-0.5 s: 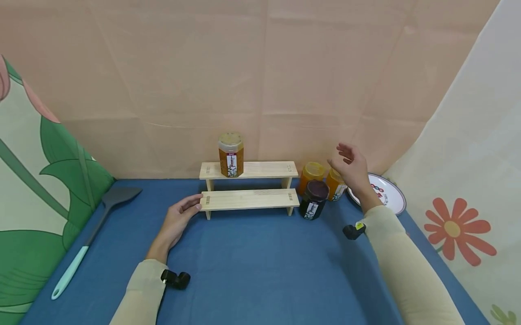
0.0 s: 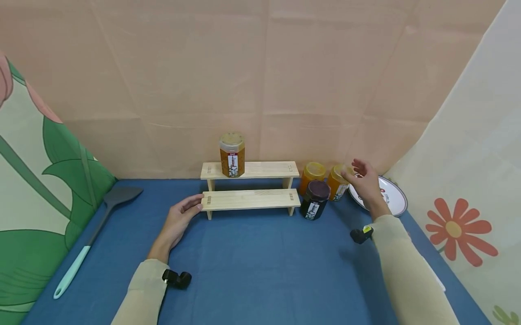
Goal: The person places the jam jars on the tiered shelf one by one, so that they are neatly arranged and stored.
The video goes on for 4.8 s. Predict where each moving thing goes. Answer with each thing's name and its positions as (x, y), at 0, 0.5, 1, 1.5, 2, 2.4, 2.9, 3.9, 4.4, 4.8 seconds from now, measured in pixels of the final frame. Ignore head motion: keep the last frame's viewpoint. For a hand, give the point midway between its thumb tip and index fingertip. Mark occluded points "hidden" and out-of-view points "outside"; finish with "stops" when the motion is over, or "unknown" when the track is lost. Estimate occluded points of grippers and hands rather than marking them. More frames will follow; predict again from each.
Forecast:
yellow jam jar: (338, 182) (339, 182) (340, 182) (344, 178) (343, 164) (335, 159) (311, 158) (275, 154) stops
right hand: (344, 164) (340, 172) (340, 172) (344, 165) (344, 150) (335, 146) (310, 144) (271, 142) (270, 143) (285, 150)

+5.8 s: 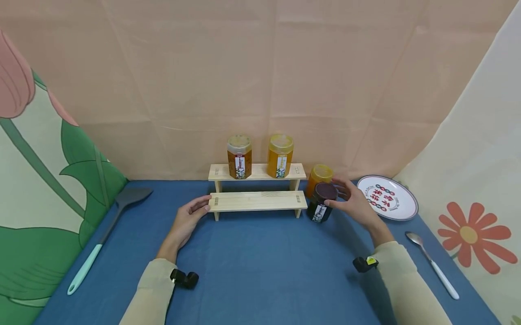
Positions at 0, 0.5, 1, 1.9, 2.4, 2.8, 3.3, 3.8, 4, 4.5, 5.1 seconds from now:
dark purple jam jar: (322, 203) (321, 203) (321, 203) (332, 197) (325, 191) (313, 191) (290, 192) (270, 195) (263, 196) (252, 194) (245, 192)
right hand: (325, 188) (322, 194) (321, 194) (331, 187) (325, 182) (313, 182) (288, 183) (267, 186) (261, 186) (248, 184) (243, 182)

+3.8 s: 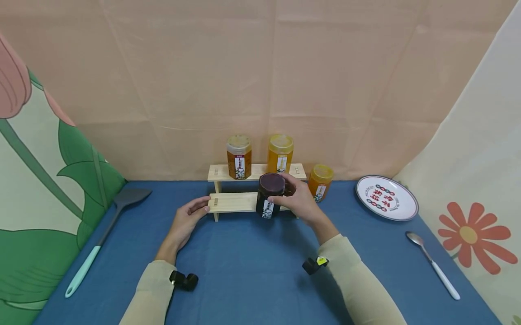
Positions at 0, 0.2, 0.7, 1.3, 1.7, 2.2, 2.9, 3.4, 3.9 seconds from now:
dark purple jam jar: (270, 196) (264, 197) (252, 195) (244, 193) (244, 193) (241, 192) stops
right hand: (267, 186) (261, 186) (248, 185) (243, 183) (248, 190) (244, 188) (242, 186) (244, 185) (271, 179)

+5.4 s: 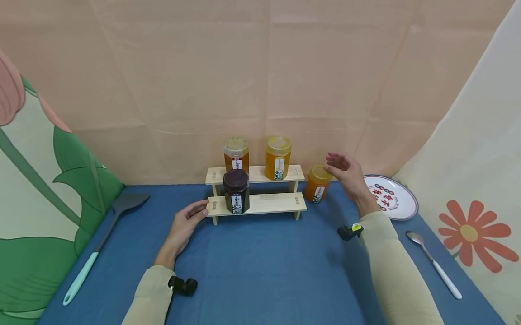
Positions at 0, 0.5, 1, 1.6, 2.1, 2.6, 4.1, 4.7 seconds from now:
orange jam jar: (317, 183) (317, 183) (318, 185) (318, 186) (321, 186) (324, 185) (297, 189) (283, 192)
right hand: (324, 160) (321, 168) (318, 173) (317, 176) (318, 176) (323, 174) (295, 178) (280, 180)

